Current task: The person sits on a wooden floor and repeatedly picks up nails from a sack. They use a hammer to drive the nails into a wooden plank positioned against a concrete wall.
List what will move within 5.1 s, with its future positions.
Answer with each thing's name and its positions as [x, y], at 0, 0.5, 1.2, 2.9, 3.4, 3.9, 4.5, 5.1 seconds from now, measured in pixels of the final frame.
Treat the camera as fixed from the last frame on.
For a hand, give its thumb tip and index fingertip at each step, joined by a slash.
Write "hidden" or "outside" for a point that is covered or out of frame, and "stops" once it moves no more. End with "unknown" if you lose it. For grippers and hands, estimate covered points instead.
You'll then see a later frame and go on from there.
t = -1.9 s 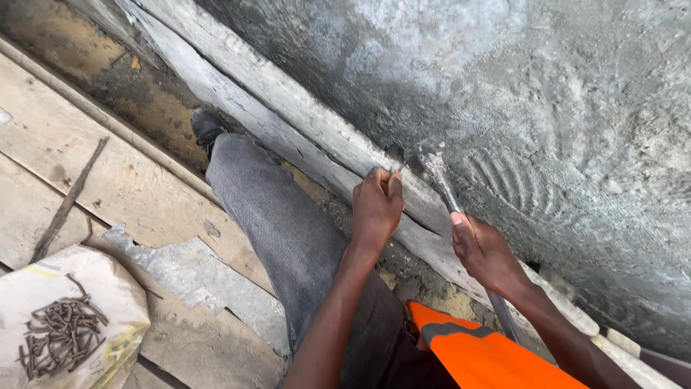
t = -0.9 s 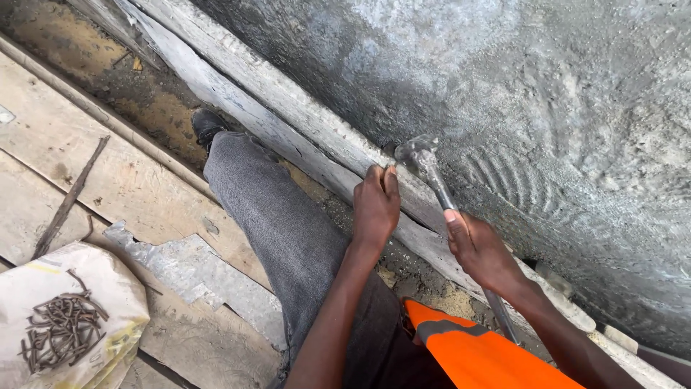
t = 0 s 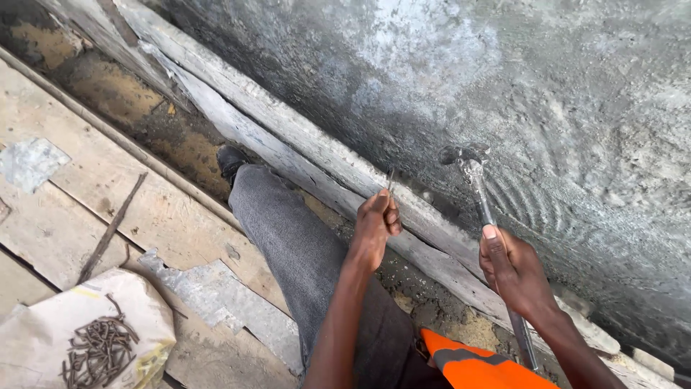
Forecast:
metal claw hammer: [489, 225] [440, 200] [113, 126] hidden [369, 207] [310, 193] [193, 166] [183, 176]
rusty nail: [390, 180] [304, 160] [151, 254] hidden hidden hidden hidden hidden
left hand: [386, 191]/[393, 206] [301, 179]/[309, 201] [172, 254]/[176, 254] [99, 360]/[88, 375] [55, 351]/[26, 370] [91, 351]/[82, 346] [63, 358]/[55, 335] [52, 352]/[54, 357]
right hand: [485, 235]/[481, 260] [443, 209]/[442, 241] [126, 133]/[154, 170] unknown

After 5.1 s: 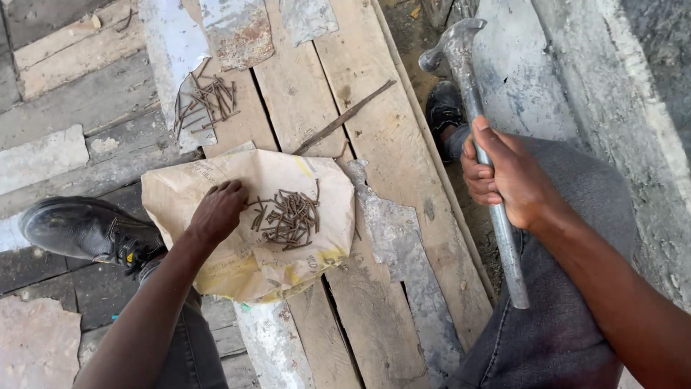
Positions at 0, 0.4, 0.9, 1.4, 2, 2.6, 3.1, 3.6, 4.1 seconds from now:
metal claw hammer: [482, 140] [488, 141] [483, 154] [446, 198] [443, 211] [455, 189] [480, 172] [480, 170] [472, 213]
rusty nail: hidden [310, 195] [401, 161] [408, 158] [406, 164] [405, 165] [407, 163] stops
left hand: [243, 202]/[243, 206] [296, 205]/[292, 207] [391, 169]/[386, 171] [400, 165]/[397, 168] stops
right hand: [480, 120]/[472, 155] [487, 119]/[475, 153] [482, 134]/[471, 165] [445, 187]/[443, 212] [441, 202]/[437, 225] [451, 198]/[442, 221] [469, 198]/[449, 214] [471, 198]/[450, 221] [473, 210]/[464, 235]

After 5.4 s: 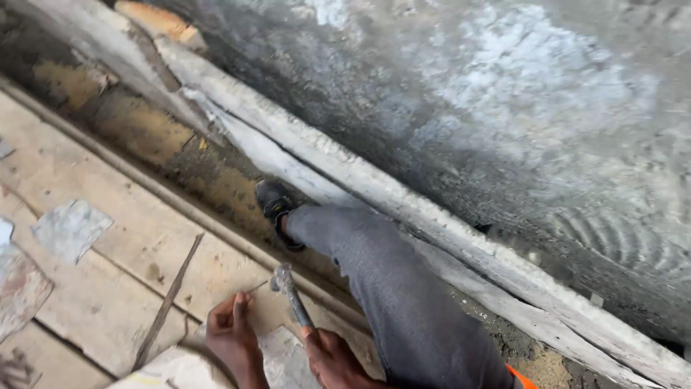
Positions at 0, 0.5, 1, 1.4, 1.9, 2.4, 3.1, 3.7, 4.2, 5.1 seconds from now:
metal claw hammer: [303, 319] [294, 299] [286, 280] [281, 322] [289, 327] [283, 308] [284, 291] [288, 318] [293, 320] [285, 317]
rusty nail: [258, 286] [250, 284] [242, 282] [235, 280] [240, 287] [235, 287] [237, 285] [241, 283] [243, 291] [237, 292]

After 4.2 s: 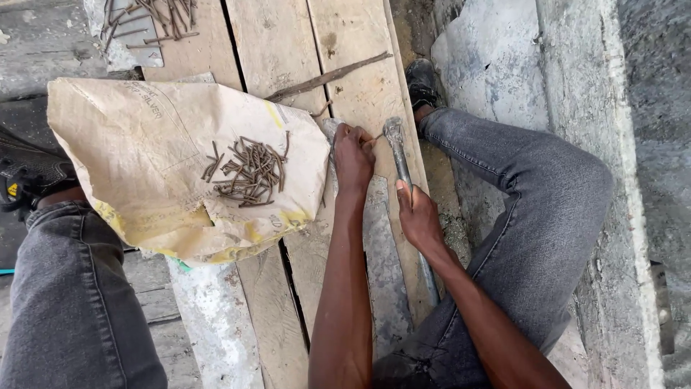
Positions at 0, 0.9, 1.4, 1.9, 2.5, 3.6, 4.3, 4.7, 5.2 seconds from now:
metal claw hammer: [408, 192] [407, 185] [422, 200] [416, 196] [408, 198] [406, 200] stops
rusty nail: [377, 137] [373, 134] [384, 127] [299, 67] hidden hidden hidden hidden hidden
rusty nail: hidden hidden hidden hidden hidden hidden [241, 130] [315, 138] [388, 146]
left hand: [374, 142]/[370, 144] [372, 138]/[369, 141] [379, 144]/[371, 143] [291, 84]/[289, 87] [182, 121]/[163, 127] [220, 151]/[218, 154] [241, 117]/[235, 120] [355, 140]/[353, 136] [375, 137]/[371, 139]
right hand: [402, 181]/[405, 206] [401, 173]/[405, 200] [425, 184]/[414, 207] [416, 188]/[407, 213] [410, 184]/[401, 209] [409, 185]/[400, 208] [406, 188]/[392, 210] [407, 186]/[392, 209] [411, 183]/[396, 205]

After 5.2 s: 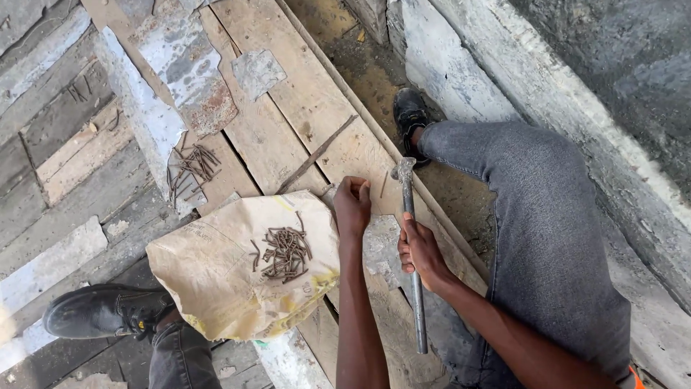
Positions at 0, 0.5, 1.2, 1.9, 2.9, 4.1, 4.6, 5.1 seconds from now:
metal claw hammer: [410, 232] [412, 224] [416, 219] [430, 231] [410, 235] stops
rusty nail: [383, 185] [384, 179] [388, 178] [359, 167] hidden hidden hidden hidden
left hand: [368, 183]/[366, 185] [383, 194]/[379, 194] [387, 191]/[383, 193] [361, 182]/[360, 184] [265, 260]/[254, 262] [265, 256]/[261, 260] [273, 258]/[269, 254] [269, 272]/[266, 266]
right hand: [406, 212]/[402, 237] [409, 212]/[409, 233] [416, 224]/[417, 244] [423, 220]/[424, 241] [400, 227]/[410, 248] [403, 224]/[408, 243] stops

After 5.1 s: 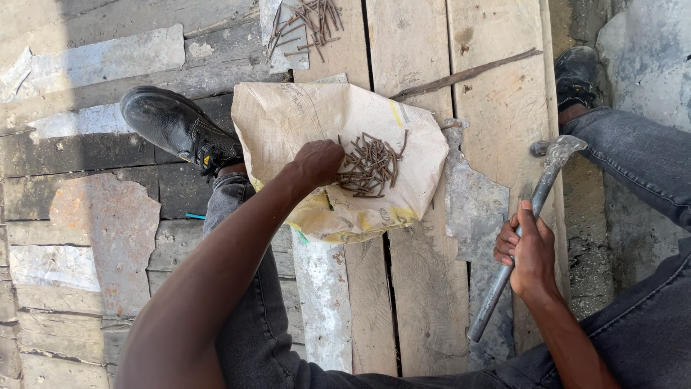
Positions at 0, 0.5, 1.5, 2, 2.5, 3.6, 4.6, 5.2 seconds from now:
metal claw hammer: [527, 218] [522, 223] [539, 227] [536, 223] [535, 219] [534, 213] stops
rusty nail: hidden [338, 146] [495, 153] [518, 142] [510, 141] stops
left hand: [332, 175]/[331, 167] [318, 175]/[322, 165] [480, 161]/[471, 170] [520, 143]/[502, 142] [509, 127]/[504, 133] [492, 144]/[489, 148] stops
right hand: [524, 203]/[513, 223] [523, 206]/[512, 226] [548, 200]/[528, 220] [541, 198]/[520, 219] [543, 196]/[524, 218] [538, 197]/[518, 214] [544, 199]/[527, 222] [541, 199]/[524, 224]

